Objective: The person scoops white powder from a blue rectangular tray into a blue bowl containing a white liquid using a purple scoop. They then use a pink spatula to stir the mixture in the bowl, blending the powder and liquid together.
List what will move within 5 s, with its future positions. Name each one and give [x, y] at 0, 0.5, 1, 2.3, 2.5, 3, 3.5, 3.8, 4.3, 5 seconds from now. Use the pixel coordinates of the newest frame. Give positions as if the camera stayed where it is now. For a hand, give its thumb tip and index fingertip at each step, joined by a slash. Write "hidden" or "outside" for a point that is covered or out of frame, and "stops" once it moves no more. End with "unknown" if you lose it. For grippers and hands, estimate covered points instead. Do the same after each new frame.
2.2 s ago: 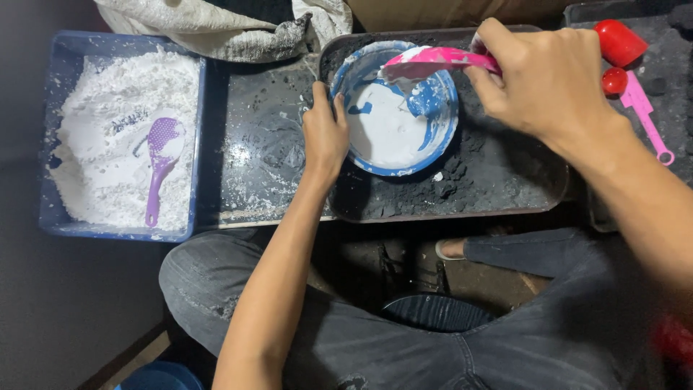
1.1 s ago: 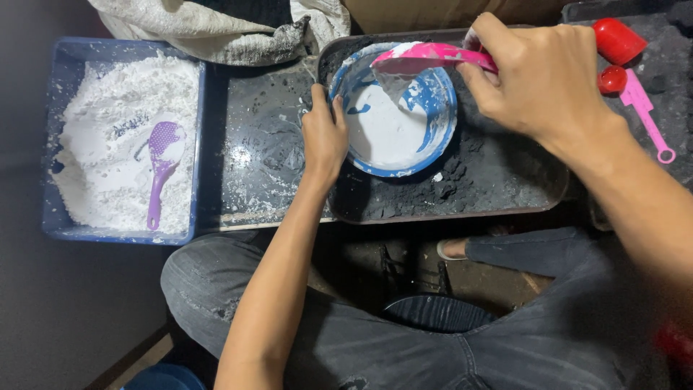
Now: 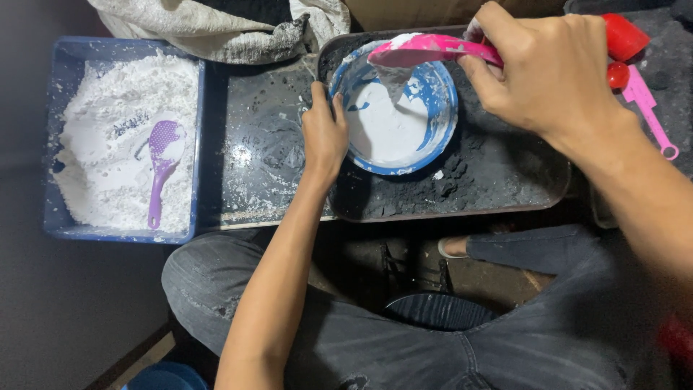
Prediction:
pink plastic spatula: [442, 47] [443, 49] [443, 48] [421, 73] [407, 69] [405, 75] [403, 89] [393, 96] [388, 121] [407, 87]
left hand: [336, 97]/[331, 97] [336, 97]/[331, 97] [336, 97]/[332, 96] [337, 97]/[334, 99] [337, 97]/[337, 99] [335, 92]/[338, 101] [336, 97]/[337, 102] [336, 98]/[336, 103] [334, 97]/[334, 103] [343, 88]/[344, 91]
right hand: [469, 58]/[486, 37] [471, 60]/[489, 39] [470, 62]/[490, 36] [457, 90]/[437, 64] [449, 89]/[424, 63] [416, 89]/[409, 66] [409, 103]/[411, 83] [398, 112]/[397, 91] [394, 138]/[381, 121] [446, 88]/[402, 74]

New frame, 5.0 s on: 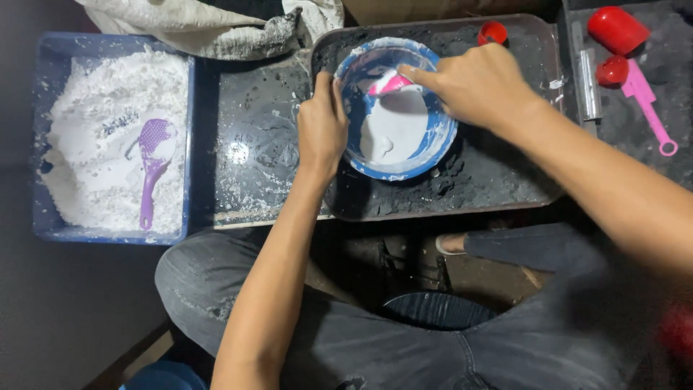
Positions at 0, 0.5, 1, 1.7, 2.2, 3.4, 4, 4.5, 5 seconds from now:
pink plastic spatula: [401, 81] [421, 84] [441, 91] [442, 120] [428, 132] [397, 167] [407, 148] [424, 123] [421, 67]
round blue bowl: [395, 108] [401, 112] [405, 112] [401, 115] [402, 115] [391, 115] [395, 104] [389, 91] [389, 92]
left hand: [334, 83]/[336, 86] [346, 85]/[343, 91] [353, 86]/[350, 92] [347, 84]/[345, 92] [346, 84]/[346, 90] [328, 88]/[332, 93] [333, 84]/[335, 86] stops
right hand: [441, 82]/[396, 67] [464, 89]/[430, 74] [460, 99]/[440, 87] [444, 135]/[427, 125] [431, 147]/[417, 134] [431, 181]/[390, 154] [446, 155]/[407, 134] [442, 137]/[431, 113] [438, 87]/[433, 58]

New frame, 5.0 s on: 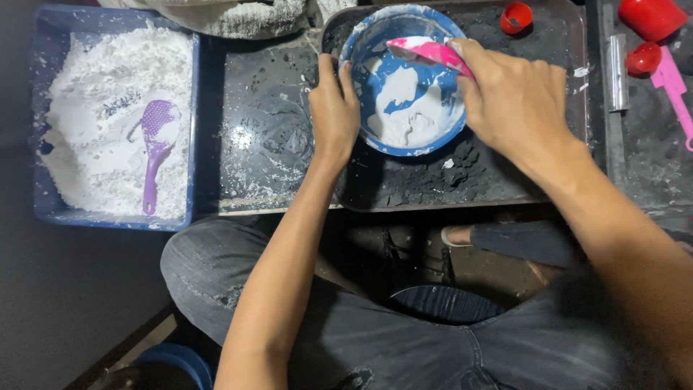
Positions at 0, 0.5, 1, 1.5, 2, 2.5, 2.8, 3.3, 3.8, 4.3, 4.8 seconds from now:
pink plastic spatula: [444, 54] [452, 52] [449, 47] [410, 94] [435, 131] [413, 87] [421, 110] [454, 100] [408, 90] [447, 123] [409, 88]
round blue bowl: [406, 80] [406, 82] [406, 82] [407, 80] [410, 90] [409, 88] [410, 92] stops
right hand: [462, 77]/[458, 45] [471, 75]/[471, 44] [464, 78]/[467, 44] [423, 110]/[430, 103] [462, 139]/[464, 151] [436, 87]/[435, 100] [441, 105]/[449, 119] [466, 98]/[463, 121] [424, 88]/[427, 98] [457, 119]/[468, 126] [439, 112]/[414, 102]

